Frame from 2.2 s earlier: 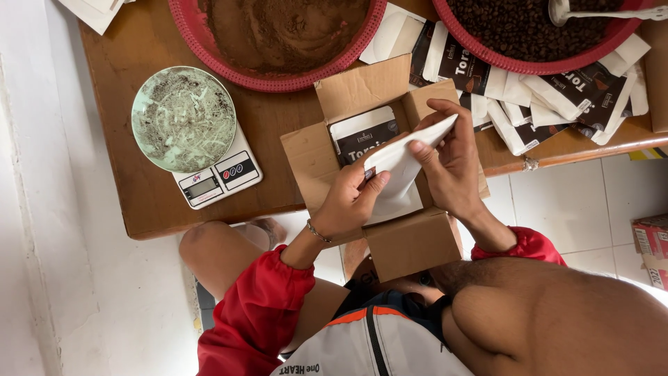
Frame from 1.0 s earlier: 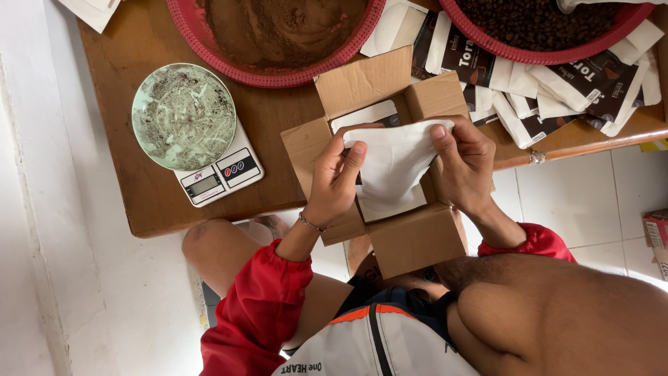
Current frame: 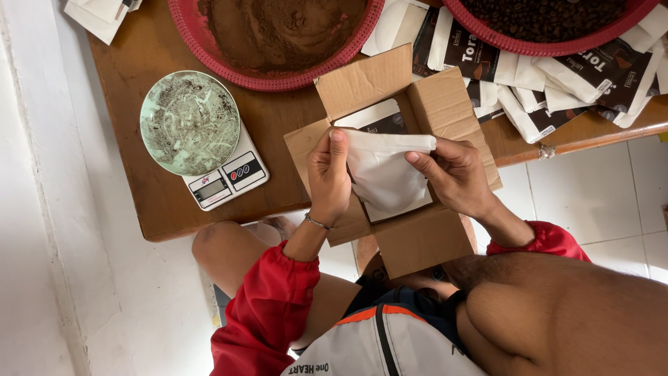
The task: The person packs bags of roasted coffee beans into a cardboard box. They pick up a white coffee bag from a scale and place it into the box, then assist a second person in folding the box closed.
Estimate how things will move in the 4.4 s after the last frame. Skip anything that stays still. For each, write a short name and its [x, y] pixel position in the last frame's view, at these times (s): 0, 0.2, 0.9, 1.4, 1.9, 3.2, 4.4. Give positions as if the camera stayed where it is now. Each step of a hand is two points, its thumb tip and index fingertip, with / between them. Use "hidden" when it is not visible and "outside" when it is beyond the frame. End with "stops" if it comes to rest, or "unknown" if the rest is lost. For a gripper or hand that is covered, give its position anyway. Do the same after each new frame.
white and brown Toraja coffee bag: [386, 169] [387, 171] [388, 172] [387, 175] [390, 182] [393, 185] [382, 179]
left hand: [336, 133]/[347, 155] [377, 147]/[363, 147] [364, 142]/[359, 143] [379, 149]/[359, 139] [402, 169]/[372, 135] [415, 178]/[374, 128] [420, 188]/[365, 121]
right hand: [413, 155]/[406, 157] [405, 155]/[397, 156] [410, 157]/[402, 156] [408, 164]/[399, 163] [398, 171]/[382, 165] [392, 181]/[374, 155] [389, 185]/[373, 171]

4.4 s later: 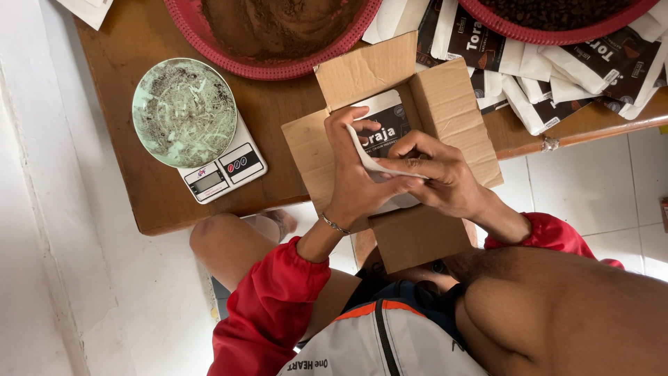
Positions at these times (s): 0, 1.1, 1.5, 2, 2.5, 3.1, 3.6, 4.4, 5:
white and brown Toraja coffee bag: [384, 172] [389, 168] [395, 165] [399, 156] stops
left hand: [424, 183]/[366, 112] [390, 147]/[357, 111] [371, 137]/[365, 122] [369, 138]/[374, 133] [373, 137]/[377, 132] [386, 145]/[374, 136] [388, 147]/[376, 136] [390, 153]/[378, 144] [379, 149]/[379, 138]
right hand: [391, 179]/[375, 164] [397, 160]/[395, 159] [430, 150]/[408, 151] [438, 130]/[428, 127] [438, 131]/[425, 131] [421, 147]/[424, 140] [420, 148]/[426, 138] [415, 151]/[422, 139] [430, 144]/[423, 141]

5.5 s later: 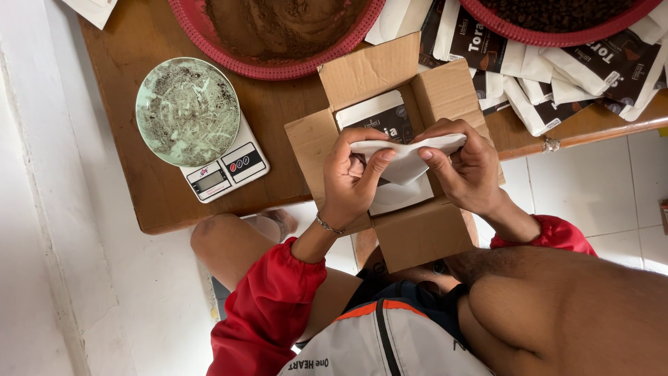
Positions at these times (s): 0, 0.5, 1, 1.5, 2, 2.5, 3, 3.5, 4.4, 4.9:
white and brown Toraja coffee bag: [404, 160] [403, 161] [404, 160] [402, 159] [361, 179] [340, 173] [353, 121] [377, 113] [380, 163] [378, 107]
left hand: [385, 149]/[383, 137] [382, 144]/[380, 131] [378, 142]/[376, 128] [366, 133]/[377, 125] [298, 119]/[307, 123] [304, 122]/[315, 94] [295, 96]/[325, 96] [367, 126]/[360, 121] [336, 159]/[337, 156] [305, 125]/[299, 118]
right hand: [425, 149]/[423, 139] [427, 147]/[418, 140] [446, 137]/[424, 129] [455, 133]/[427, 121] [426, 161]/[408, 113] [390, 173]/[381, 166] [406, 153]/[403, 137] [393, 163]/[394, 139] [427, 162]/[421, 150] [424, 145]/[408, 156]

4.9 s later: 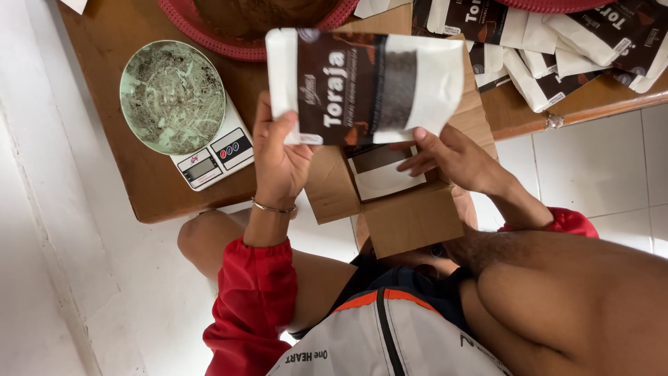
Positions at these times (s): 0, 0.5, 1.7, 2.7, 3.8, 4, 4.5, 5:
white and brown Toraja coffee bag: [365, 89] [379, 144] [380, 138] [355, 143] stops
brown cardboard box: [384, 134] [384, 134] [384, 134] [383, 136] [381, 136] [381, 136] [374, 139] [370, 138]
left hand: [289, 110]/[284, 103] [340, 171]/[352, 149] [372, 155]/[375, 122] [349, 126]/[328, 87] [326, 123]/[297, 88] [325, 124]/[298, 91] [326, 126]/[299, 91] [325, 132]/[302, 94]
right hand: [414, 129]/[401, 139] [435, 94]/[417, 108] [414, 136]/[411, 106] [457, 120]/[478, 81] [477, 119]/[474, 106] [474, 129]/[470, 105] [461, 180]/[443, 139] [454, 211]/[420, 159]

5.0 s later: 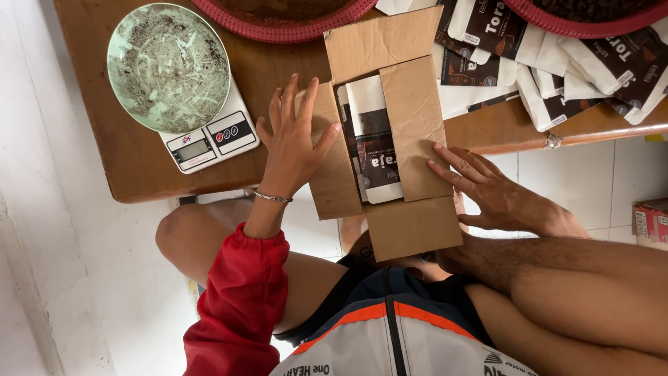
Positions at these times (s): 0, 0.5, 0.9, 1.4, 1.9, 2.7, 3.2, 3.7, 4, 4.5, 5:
brown cardboard box: [386, 136] [386, 134] [384, 136] [390, 135] [393, 134] [394, 134] [392, 134] [394, 131] [398, 130] [400, 132] [405, 139]
left hand: [338, 124]/[317, 81] [338, 122]/[317, 80] [338, 119]/[325, 80] [340, 111]/[317, 68] [328, 100]/[307, 57] [359, 114]/[352, 67] [373, 132]/[371, 78] [371, 121]/[374, 82] [372, 124]/[370, 83] [379, 131]/[376, 89] [403, 132]/[348, 43]
right hand: [455, 217]/[430, 162] [443, 211]/[426, 165] [436, 209]/[424, 167] [433, 187]/[439, 146] [439, 181]/[446, 143] [438, 182]/[446, 143] [437, 181]/[445, 141] [423, 131]/[442, 82] [391, 135]/[420, 48] [397, 123]/[425, 40] [409, 123]/[395, 69]

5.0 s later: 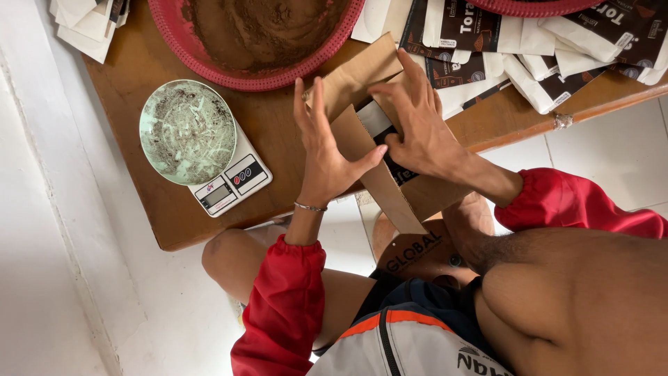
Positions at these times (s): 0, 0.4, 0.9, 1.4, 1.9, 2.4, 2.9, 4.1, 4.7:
brown cardboard box: [395, 151] [394, 148] [397, 149] [406, 147] [412, 146] [418, 148] [410, 148] [406, 152] [402, 153]
left hand: [387, 146]/[317, 81] [365, 148]/[327, 87] [375, 147]/[322, 84] [381, 147]/[339, 103] [393, 145]/[342, 113] [398, 143]/[358, 141] [381, 153]/[354, 147] [394, 176]/[369, 164] [425, 223]/[410, 198]
right hand: [397, 136]/[370, 91] [401, 126]/[373, 98] [409, 118]/[385, 81] [421, 107]/[395, 75] [445, 101]/[417, 64] [452, 95]/[436, 64] [473, 230]/[436, 138] [456, 221]/[431, 172] [458, 231]/[436, 212]

